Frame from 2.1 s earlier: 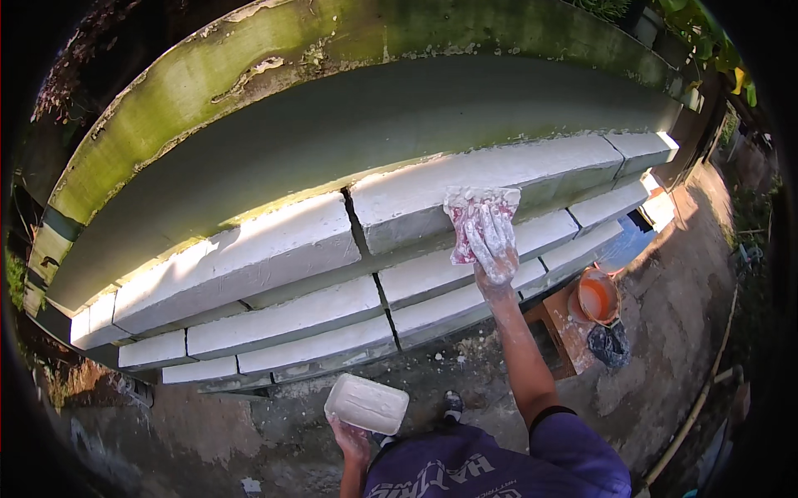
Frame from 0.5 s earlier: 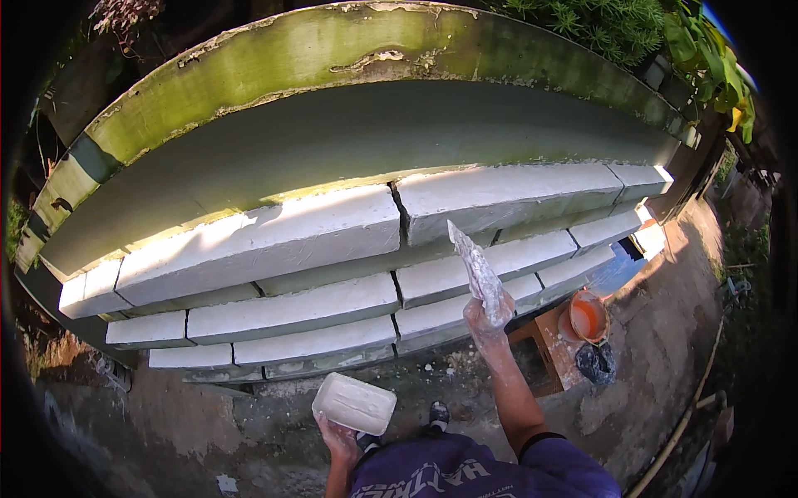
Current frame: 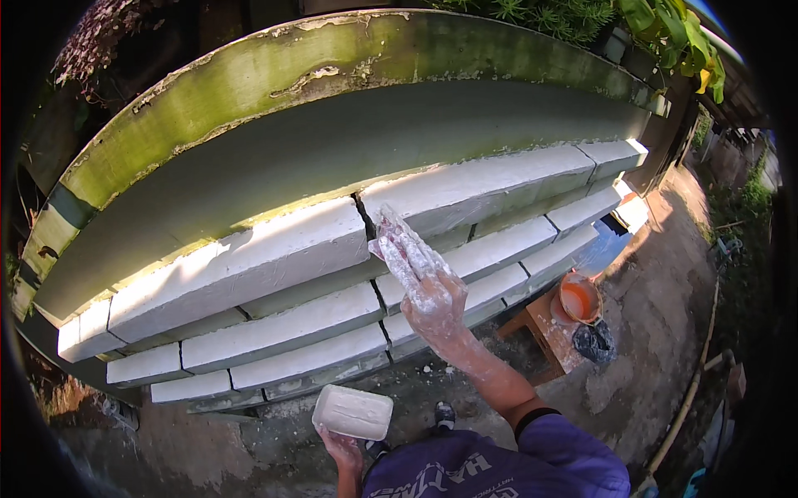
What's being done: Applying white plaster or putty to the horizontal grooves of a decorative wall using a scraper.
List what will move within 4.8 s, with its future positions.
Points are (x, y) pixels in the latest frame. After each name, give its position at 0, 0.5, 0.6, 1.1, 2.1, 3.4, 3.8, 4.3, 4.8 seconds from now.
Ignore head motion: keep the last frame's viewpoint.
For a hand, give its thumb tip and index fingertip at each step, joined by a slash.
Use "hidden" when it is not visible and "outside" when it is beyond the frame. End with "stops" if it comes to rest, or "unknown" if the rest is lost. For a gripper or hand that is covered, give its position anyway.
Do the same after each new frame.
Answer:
red plaster scraper: (399, 243) (515, 216) (495, 215) (504, 222) (445, 241) (488, 287) (488, 261) (403, 266) (472, 249)
plastic tub of white plaster: (353, 412) (352, 411) (355, 408) (375, 405) (359, 424) (343, 426) (354, 418) (361, 415) (353, 412)
left hand: (319, 427)/(325, 413) (319, 425)/(324, 412) (322, 423)/(329, 410) (344, 419)/(349, 405) (328, 442)/(333, 427) (310, 436)/(318, 422) (322, 434)/(331, 420) (327, 430)/(336, 416) (319, 426)/(329, 411)
right hand: (417, 286)/(403, 254) (511, 229)/(526, 210) (487, 236)/(502, 216) (485, 255)/(505, 225) (442, 275)/(440, 251) (489, 317)/(490, 296) (486, 290)/(487, 275) (414, 301)/(410, 278) (459, 273)/(464, 255)

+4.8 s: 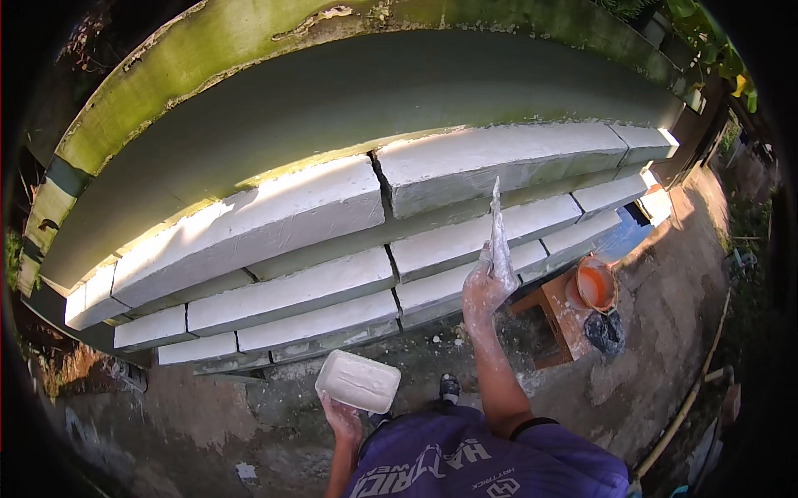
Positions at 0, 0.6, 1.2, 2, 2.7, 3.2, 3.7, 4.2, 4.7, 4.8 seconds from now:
red plaster scraper: (497, 222) (397, 309) (406, 335) (445, 315) (479, 300) (490, 282) (446, 217) (443, 232) (432, 236) (433, 238)
plastic tub of white plaster: (358, 381) (370, 364) (398, 353) (404, 350) (441, 329) (448, 331) (419, 355) (376, 369) (375, 377) (373, 380)
left hand: (322, 394)/(333, 379) (334, 377)/(336, 363) (362, 358)/(363, 343) (366, 357)/(370, 342) (398, 333)/(408, 320) (409, 339)/(414, 328) (383, 368)/(388, 357) (336, 383)/(349, 367) (334, 388)/(347, 372) (334, 390)/(346, 374)
right hand: (481, 246)/(489, 227) (413, 316)/(412, 293) (418, 334)/(406, 317) (458, 314)/(454, 296) (491, 304)/(491, 287) (501, 295)/(499, 279) (452, 252)/(443, 241) (443, 262)/(435, 250) (437, 260)/(424, 250) (436, 267)/(427, 257)

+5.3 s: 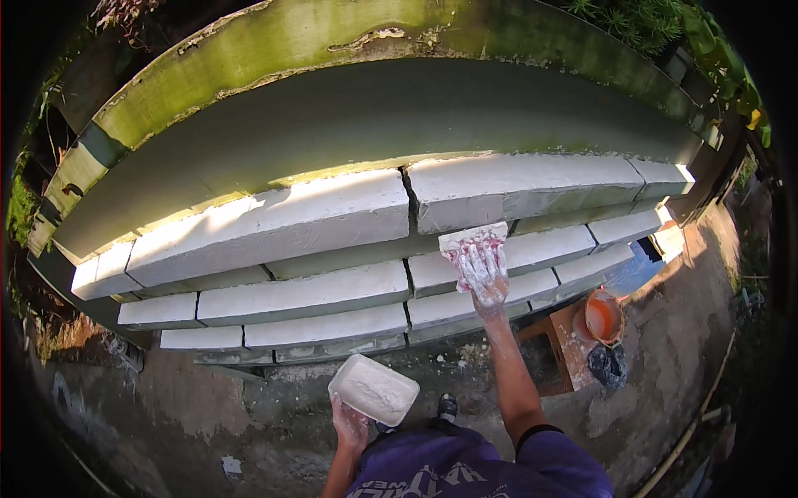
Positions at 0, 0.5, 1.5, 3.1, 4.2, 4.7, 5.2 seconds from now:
red plaster scraper: (474, 245) (450, 243) (484, 229) (453, 247) (470, 258) (453, 245) (442, 234)
right hand: (466, 270)/(460, 257) (445, 272)/(437, 258) (477, 255)/(470, 242) (452, 272)/(444, 257) (469, 282)/(463, 267) (448, 271)/(443, 255) (435, 265)/(432, 247)

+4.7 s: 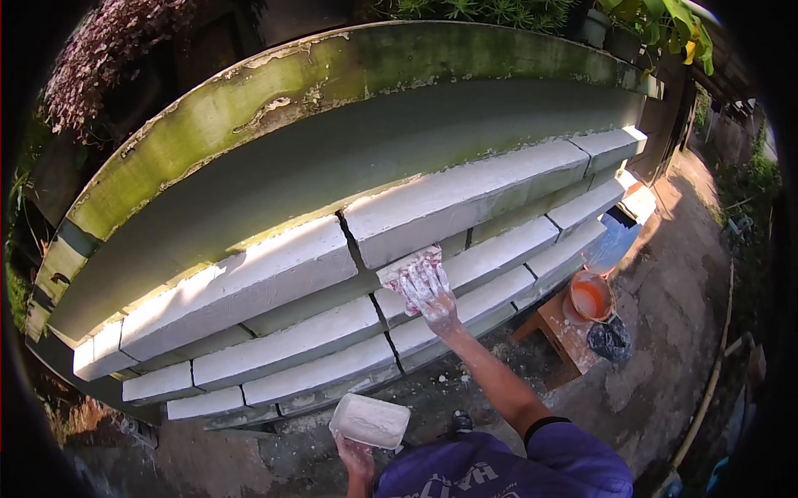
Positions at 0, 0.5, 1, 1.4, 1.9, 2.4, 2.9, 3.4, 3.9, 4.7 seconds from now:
red plaster scraper: (413, 270) (397, 262) (513, 213) (503, 196) (434, 224) (503, 232) (522, 208) (514, 222) (476, 266) (496, 223)
plastic tub of white plaster: (369, 421) (372, 423) (365, 426) (368, 423) (366, 424) (365, 424) (385, 414) (397, 411) (405, 415) (388, 424)
left hand: (335, 433)/(348, 420) (339, 434)/(349, 421) (333, 439)/(343, 427) (335, 435)/(344, 424) (334, 436)/(342, 424) (332, 439)/(342, 427) (351, 424)/(360, 412) (366, 427)/(373, 413) (376, 433)/(382, 418) (356, 439)/(363, 424)
right hand: (415, 296)/(405, 282) (398, 293)/(390, 277) (519, 238)/(540, 200) (513, 189)/(518, 162) (445, 214)/(451, 182) (514, 228)/(509, 213) (522, 233)/(521, 218) (514, 248)/(508, 235) (476, 289)/(467, 279) (490, 246)/(484, 230)

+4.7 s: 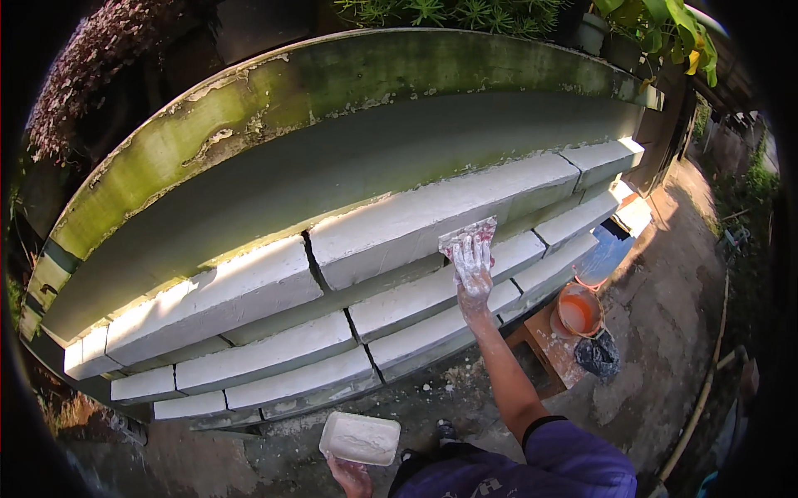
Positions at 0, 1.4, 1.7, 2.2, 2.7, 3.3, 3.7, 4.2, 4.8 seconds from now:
red plaster scraper: (469, 242) (388, 275) (375, 327) (396, 305) (396, 269) (380, 278) (402, 255) (419, 276) (393, 297)
plastic tub of white plaster: (359, 438) (370, 449) (367, 454) (367, 449) (383, 441) (366, 454) (361, 454) (353, 454) (352, 448)
left hand: (327, 452)/(335, 437) (338, 467)/(344, 451) (335, 470)/(343, 455) (339, 469)/(344, 454) (356, 464)/(359, 448) (337, 473)/(341, 459) (330, 471)/(338, 456) (322, 469)/(329, 454) (322, 464)/(331, 452)
right hand: (463, 265)/(455, 249) (393, 313)/(380, 302) (388, 348)/(375, 341) (410, 322)/(408, 312) (391, 297)/(378, 287) (377, 307)/(362, 297) (387, 292)/(377, 281) (407, 307)/(394, 300) (382, 335)/(374, 326)

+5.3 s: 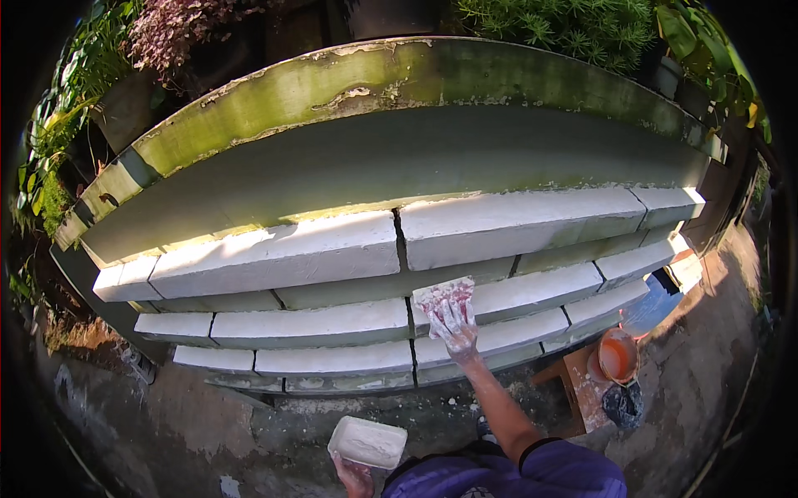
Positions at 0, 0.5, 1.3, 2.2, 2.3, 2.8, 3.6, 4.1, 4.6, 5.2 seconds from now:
red plaster scraper: (444, 299) (431, 274) (496, 351) (527, 335) (520, 345) (518, 346) (513, 359) (505, 361) (560, 300) (552, 261)
plastic tub of white plaster: (368, 442) (367, 433) (456, 384) (513, 360) (511, 360) (502, 369) (476, 387) (476, 382) (489, 376) (474, 381)
left hand: (333, 451)/(344, 438) (331, 440)/(344, 429) (422, 388)/(424, 378) (486, 362)/(476, 354) (487, 360)/(478, 352) (472, 371)/(463, 363) (446, 387)/(445, 377) (442, 384)/(440, 374) (456, 379)/(455, 369) (441, 384)/(441, 374)
right hand: (431, 327)/(430, 315) (419, 301)/(413, 288) (504, 351)/(502, 334) (539, 334)/(530, 319) (532, 342)/(523, 327) (532, 340)/(525, 326) (521, 370)/(516, 351) (516, 369)/(514, 351) (561, 322)/(565, 310) (541, 278)/(549, 270)

